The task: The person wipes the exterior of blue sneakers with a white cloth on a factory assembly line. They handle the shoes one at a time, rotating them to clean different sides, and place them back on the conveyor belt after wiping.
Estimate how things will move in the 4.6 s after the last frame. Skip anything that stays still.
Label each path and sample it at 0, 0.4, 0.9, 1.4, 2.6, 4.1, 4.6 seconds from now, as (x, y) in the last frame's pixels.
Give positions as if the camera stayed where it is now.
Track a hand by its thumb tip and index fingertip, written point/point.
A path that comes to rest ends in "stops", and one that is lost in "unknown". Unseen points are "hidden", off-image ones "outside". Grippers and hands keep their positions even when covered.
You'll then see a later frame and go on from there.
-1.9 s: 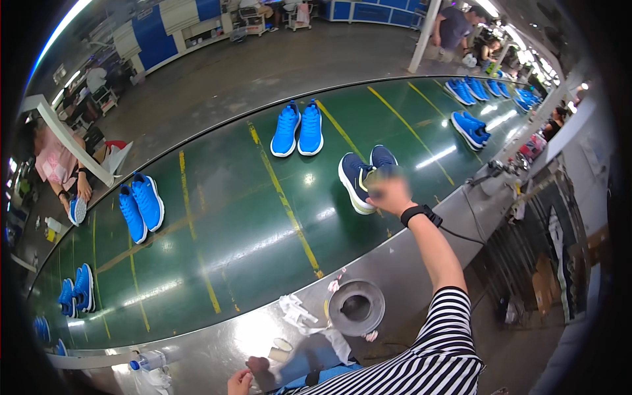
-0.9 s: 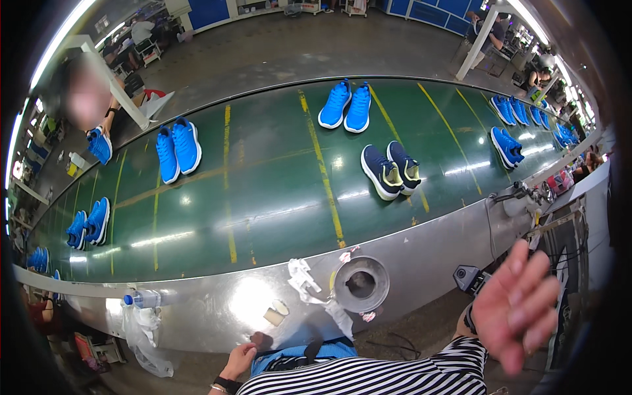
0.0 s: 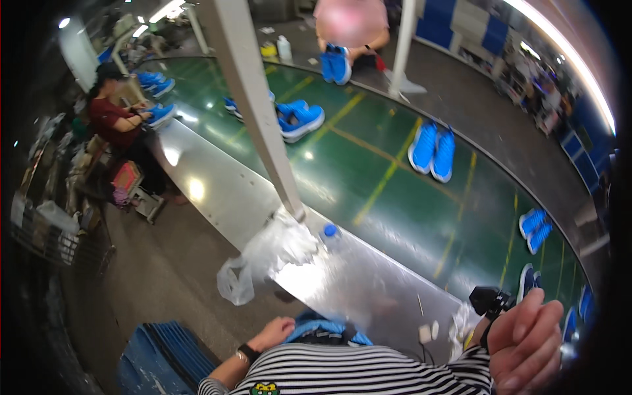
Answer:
blue sneaker with white sole: (290, 111) (290, 111) (288, 109) (271, 125) (401, 281) (379, 274) (378, 272)
blue sneaker with white sole: (303, 123) (303, 123) (312, 120) (294, 142) (401, 302) (405, 303) (406, 298)
left hand: (293, 328)/(294, 324) (245, 220)/(248, 204) (302, 140)/(307, 130) (277, 157)/(282, 146) (356, 301)/(360, 276) (350, 284)/(356, 270) (335, 289)/(353, 262)
right hand: outside/(515, 390) (333, 188)/(349, 140) (271, 137)/(299, 116) (272, 132)/(295, 103) (384, 318)/(407, 311) (403, 318)/(408, 306) (400, 327)/(422, 305)

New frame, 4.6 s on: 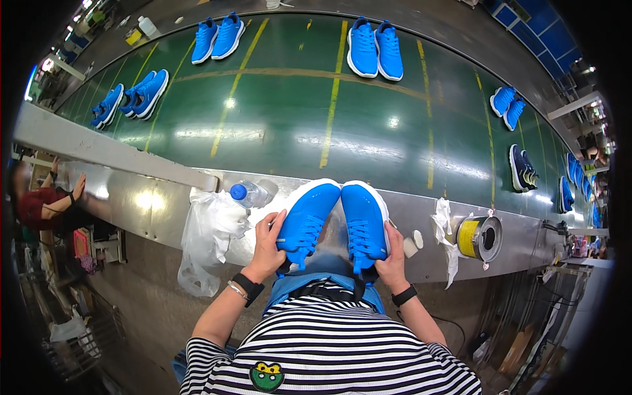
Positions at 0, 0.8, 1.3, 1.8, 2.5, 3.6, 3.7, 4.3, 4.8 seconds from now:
blue sneaker with white sole: (306, 222) (313, 221) (299, 233) (294, 241) (300, 248) (301, 252) (300, 253) (299, 252) (295, 249)
blue sneaker with white sole: (364, 224) (349, 217) (354, 221) stops
small white oval eraser: (418, 239) (418, 239) (418, 239) (415, 238) (384, 221) (302, 215) (301, 218) (300, 217) (312, 227)
left hand: (285, 246)/(285, 212) (313, 253)/(295, 215) (292, 236)/(287, 227) (279, 239)/(283, 238) (287, 246)/(282, 237) (292, 250)/(285, 238) (292, 250)/(285, 238) (293, 251)/(285, 238) (281, 248)/(286, 242)
right hand: (374, 255)/(387, 223) (354, 252)/(366, 222) (406, 230)/(413, 223) (405, 248)/(415, 241) (386, 225)/(386, 229) (304, 225)/(311, 230) (303, 225)/(311, 230) (303, 221)/(310, 227) (317, 226)/(317, 229)

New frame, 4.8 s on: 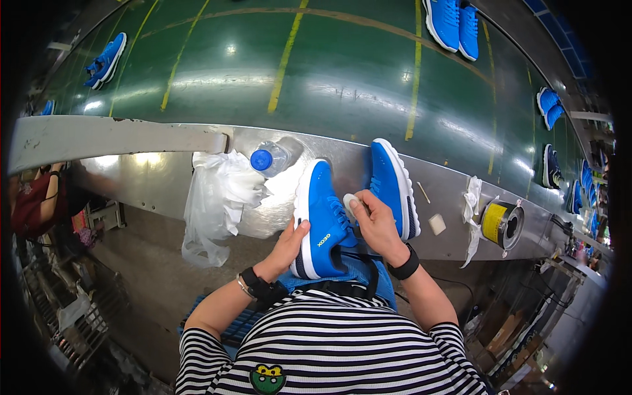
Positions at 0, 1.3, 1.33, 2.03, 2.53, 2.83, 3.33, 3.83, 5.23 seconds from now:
blue sneaker with white sole: (321, 221) hidden hidden (353, 305) (363, 308) (370, 301) (378, 294) (377, 292) (394, 296)
small white oval eraser: (351, 203) (356, 287) (365, 288) (409, 301) (401, 308) (465, 240) (452, 218) stops
white wiping cloth: (472, 237) (472, 237) (472, 237) (472, 237) (472, 237) (472, 237) (472, 237) (473, 243) (496, 239)
right hand: (354, 201)/(352, 204) (360, 286)/(365, 285) (366, 287)/(370, 286) (402, 297)/(406, 297) (396, 304)/(398, 302) (460, 238)/(458, 233) (447, 218)/(453, 213) (461, 215)/(464, 215) (510, 218)/(510, 215)

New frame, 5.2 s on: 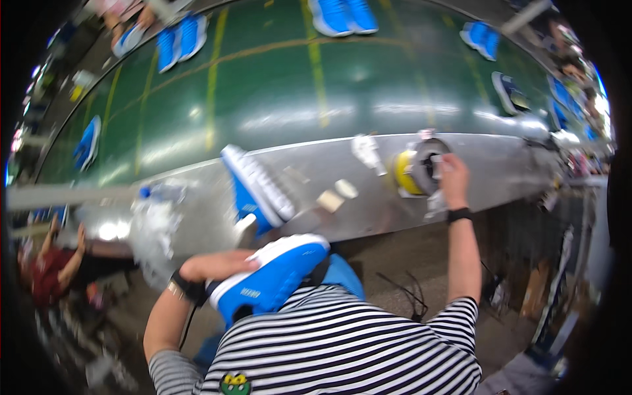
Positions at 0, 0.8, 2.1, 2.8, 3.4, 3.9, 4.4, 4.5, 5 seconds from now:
blue sneaker with white sole: (271, 279) (278, 287) (271, 291) (245, 268) (228, 245) (220, 247) stops
white wiping cloth: (436, 193) (317, 275) (304, 278) (292, 245) (222, 232) (223, 227) (221, 228) (218, 234) (216, 226)
left hand: (261, 263)/(269, 263) (289, 259)/(292, 266) (278, 266)/(285, 271) (228, 265)/(241, 243) (209, 238)/(219, 231) stops
right hand: (442, 162)/(442, 158) (323, 276)/(317, 274) (315, 277)/(305, 278) (292, 244)/(290, 236) (221, 236)/(224, 233) (221, 227)/(225, 226) (218, 228)/(221, 229) (218, 234)/(222, 236) (217, 229)/(219, 230)

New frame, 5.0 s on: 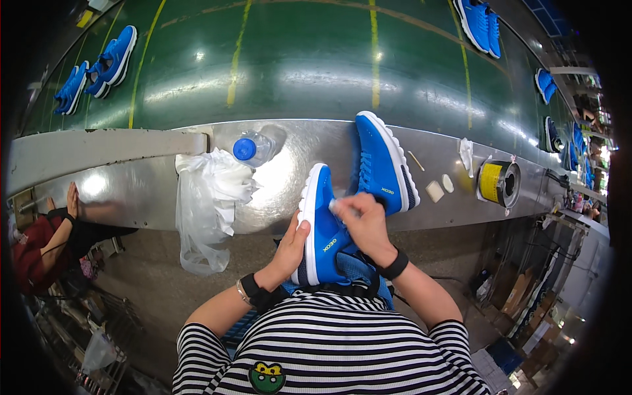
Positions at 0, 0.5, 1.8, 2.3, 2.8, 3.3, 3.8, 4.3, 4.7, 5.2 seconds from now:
blue sneaker with white sole: (321, 228) (320, 229) (318, 229) (317, 229) (318, 228) (316, 227) (321, 211) (332, 187) (339, 175) (335, 167)
white wiping cloth: (337, 207) (320, 228) (330, 234) (320, 226) (337, 208) (334, 207) (386, 214) (358, 215) (359, 200) (466, 204)
left hand: (305, 221)/(307, 209) (304, 221)/(305, 209) (301, 222)/(304, 209) (301, 222)/(303, 209) (302, 222)/(302, 208) (301, 221)/(301, 210) (295, 214)/(305, 203) (315, 200)/(310, 171) (324, 192)/(314, 161) (309, 177)/(317, 160)
right hand: (336, 211)/(336, 212) (323, 231)/(323, 230) (336, 237)/(333, 231) (321, 228)/(322, 226) (329, 206)/(333, 206) (326, 206)/(329, 207) (390, 208)/(387, 208) (351, 216)/(356, 214) (351, 213)/(356, 214) (487, 185)/(485, 181)

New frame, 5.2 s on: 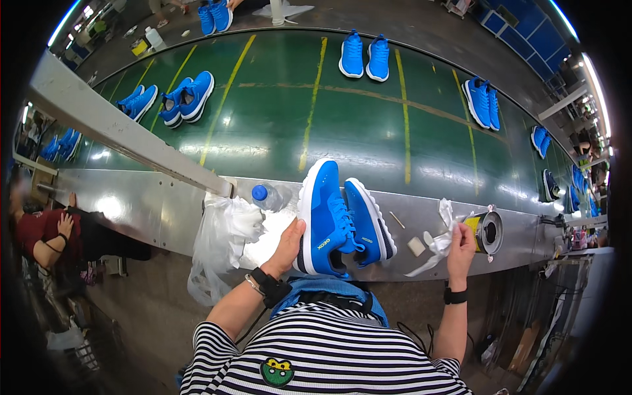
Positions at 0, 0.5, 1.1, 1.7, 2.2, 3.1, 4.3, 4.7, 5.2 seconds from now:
blue sneaker with white sole: (324, 217) (312, 236) (311, 243) (316, 221) (313, 228) (301, 248) (330, 266) (332, 268) (336, 270)
blue sneaker with white sole: (367, 223) (367, 223) (364, 222) (371, 217) (390, 229) (385, 223) stops
white wiping cloth: (437, 248) (447, 233) (449, 239) stops
left hand: (302, 221)/(311, 213) (290, 234)/(307, 232) (289, 242)/(307, 241) (304, 217)/(327, 214) (296, 225)/(330, 229) (288, 246)/(319, 251) (325, 211)/(328, 212) (330, 213)/(332, 215) (336, 215)/(334, 218)
right hand: (456, 229)/(455, 226) (447, 238)/(450, 228) (364, 238)/(381, 215) (394, 210)/(365, 207) (394, 231)/(362, 231) (377, 244)/(374, 242) (347, 237)/(341, 222) (351, 241)/(344, 227) (361, 245)/(360, 234)

